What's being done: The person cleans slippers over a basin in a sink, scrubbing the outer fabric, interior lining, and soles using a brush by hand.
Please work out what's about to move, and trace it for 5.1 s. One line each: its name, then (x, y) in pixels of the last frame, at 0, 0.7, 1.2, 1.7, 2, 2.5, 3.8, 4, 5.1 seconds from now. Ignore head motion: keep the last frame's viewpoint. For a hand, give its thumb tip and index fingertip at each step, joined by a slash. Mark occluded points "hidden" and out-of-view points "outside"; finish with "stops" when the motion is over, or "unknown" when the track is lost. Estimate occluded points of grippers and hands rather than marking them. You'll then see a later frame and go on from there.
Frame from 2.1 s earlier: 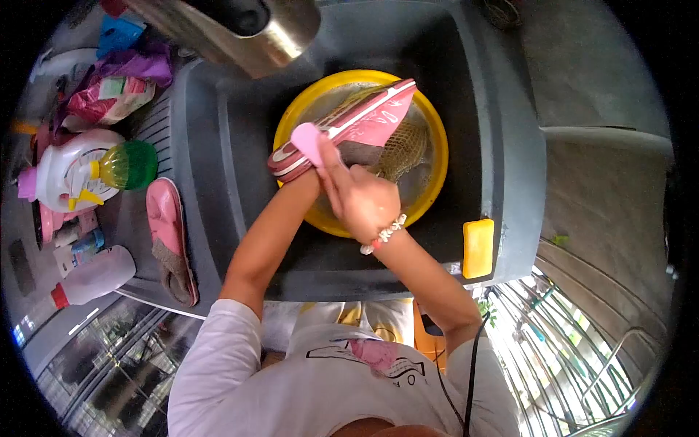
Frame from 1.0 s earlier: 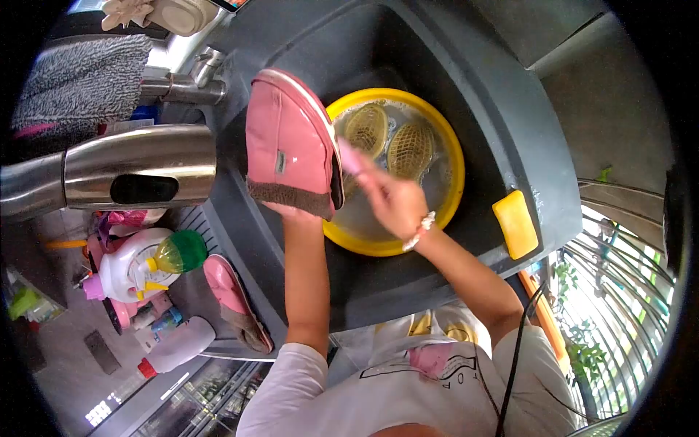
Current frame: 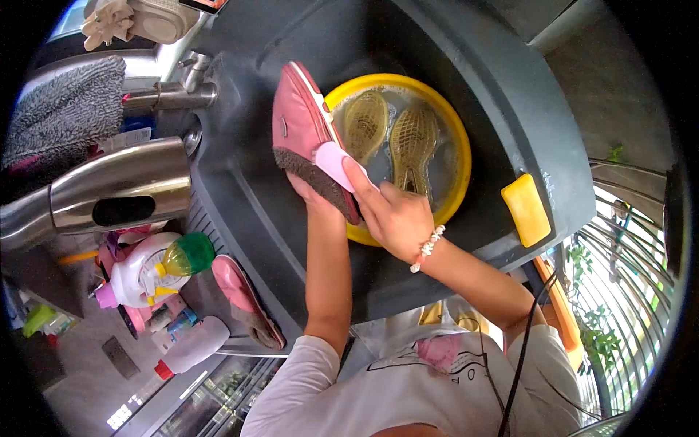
pink slipper with brown fuzzy trim: (309, 140) (315, 136) (318, 136) (322, 143) (338, 135) (348, 132) (357, 148) (365, 159) (344, 193)
pink scrub brush: (337, 167) (339, 154) (364, 217) (412, 174) (420, 180) (358, 122) (414, 182) (517, 211) (539, 213)
left hand: (293, 135)/(314, 104) (307, 119)/(309, 95) (296, 114)/(295, 91) (300, 113)/(300, 98) (309, 108)/(311, 95) (319, 146)/(343, 124) (341, 146)/(351, 132) (352, 160)/(363, 150) (309, 197)/(326, 193)
right hand: (363, 188)/(346, 150) (371, 187)/(351, 147) (396, 232)/(376, 201) (425, 200)/(425, 167) (433, 200)/(432, 170) (377, 153)/(367, 125) (430, 220)/(420, 191) (523, 245)/(524, 213) (552, 240)/(547, 208)

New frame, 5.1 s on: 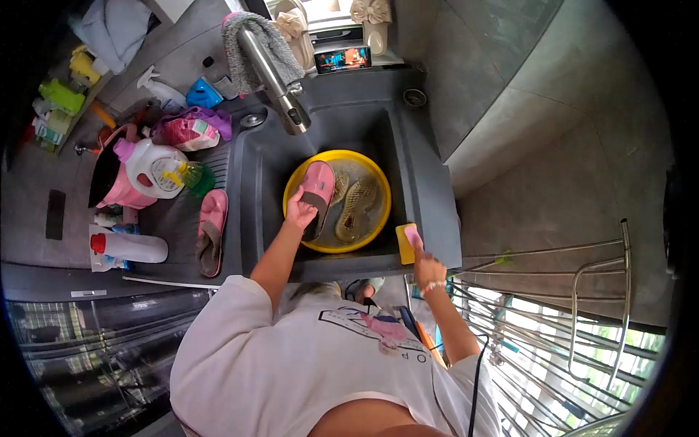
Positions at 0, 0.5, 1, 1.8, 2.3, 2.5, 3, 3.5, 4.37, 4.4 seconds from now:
pink slipper with brown fuzzy trim: (317, 193) (303, 188) (300, 178) (292, 167) (289, 162) (290, 160) (293, 158) (300, 171) (312, 185) (312, 184)
pink scrub brush: (414, 237) (411, 253) (431, 251) (335, 176) (294, 176) (290, 184) (299, 154) (293, 189) (332, 186) (324, 191)
left hand: (299, 186)/(308, 188) (280, 177)/(295, 181) (275, 172)/(295, 171) (270, 164)/(290, 157) (265, 166)/(294, 153) (264, 164)/(295, 152) (267, 165)/(293, 156) (269, 168)/(299, 161) (274, 166)/(311, 171) (273, 166)/(311, 170)
right hand: (421, 257)/(419, 234) (418, 269)/(416, 244) (428, 259)/(431, 247) (349, 186)/(337, 186) (301, 205)/(293, 177) (296, 212)/(288, 184) (304, 186)/(296, 159) (311, 209)/(296, 182) (334, 200)/(328, 178) (328, 206)/(321, 184)

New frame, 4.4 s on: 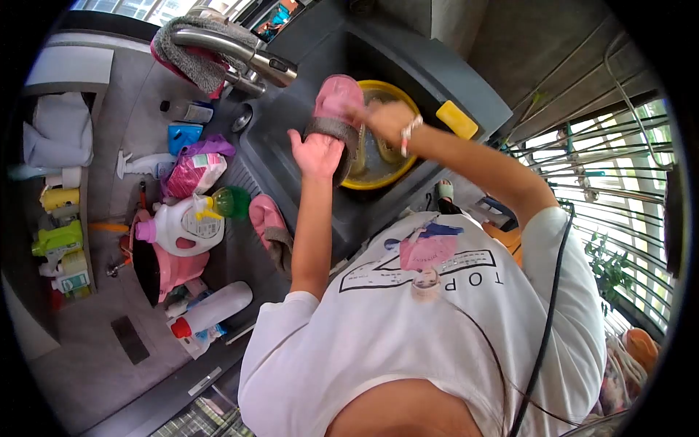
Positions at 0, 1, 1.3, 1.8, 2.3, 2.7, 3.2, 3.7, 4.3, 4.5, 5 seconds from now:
pink slipper with brown fuzzy trim: (336, 117) (326, 118) (324, 123) (319, 127) (310, 133) (302, 130) (315, 119) (312, 117) (319, 98) stops
pink scrub brush: (352, 113) (346, 108) (339, 105) (331, 111) (323, 126) (327, 108) (303, 137) (323, 96) (310, 114) (316, 114) (313, 98)
left hand: (289, 128)/(326, 105) (358, 148)/(353, 122) (373, 155)/(358, 133) (367, 153)/(347, 141) (343, 141)/(335, 121) (343, 134)/(330, 115) (346, 132)/(342, 119) (352, 137)/(340, 115) (262, 138)/(303, 96) (261, 139)/(301, 95) (256, 133)/(302, 89)
right hand: (365, 122)/(344, 108) (361, 123)/(341, 107) (362, 122)/(340, 106) (352, 119)/(328, 103) (331, 139)/(314, 126) (332, 127)/(322, 114) (318, 141)/(303, 127) (331, 108)/(318, 93) (328, 124)/(308, 110) (335, 125)/(310, 112) (333, 112)/(310, 97)

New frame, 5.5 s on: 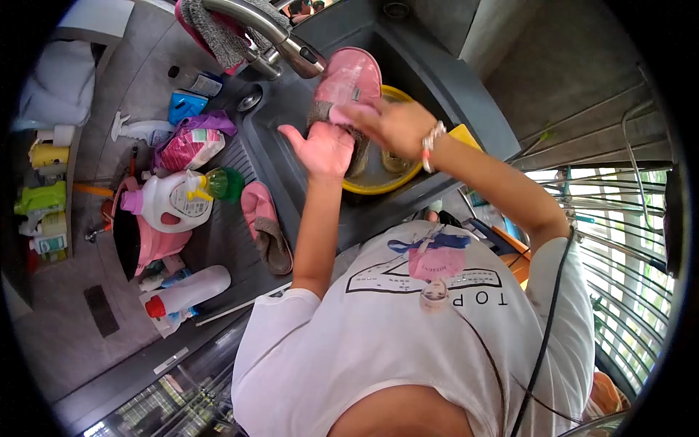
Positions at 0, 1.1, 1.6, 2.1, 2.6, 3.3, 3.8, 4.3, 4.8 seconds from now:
pink slipper with brown fuzzy trim: (347, 93) (343, 113) (343, 111) (340, 112) (340, 115) (337, 107) (337, 116) (322, 107) (323, 111)
pink scrub brush: (349, 114) (353, 88) (377, 118) (359, 131) (357, 128) (344, 117) (356, 140) (370, 138) (371, 145)
left hand: (276, 126)/(330, 91) (316, 111)/(328, 97) (314, 110)/(329, 96) (330, 114)/(340, 105) (317, 112)/(338, 100) (308, 106)/(327, 84) (308, 122)/(323, 99) (286, 117)/(299, 92) (282, 121)/(294, 95)
right hand: (361, 126)/(346, 106) (361, 113)/(347, 89) (372, 135)/(373, 112) (365, 151)/(374, 141) (367, 142)/(366, 125) (368, 126)/(347, 105) (383, 153)/(356, 130) (397, 153)/(371, 130) (397, 159)/(369, 138)

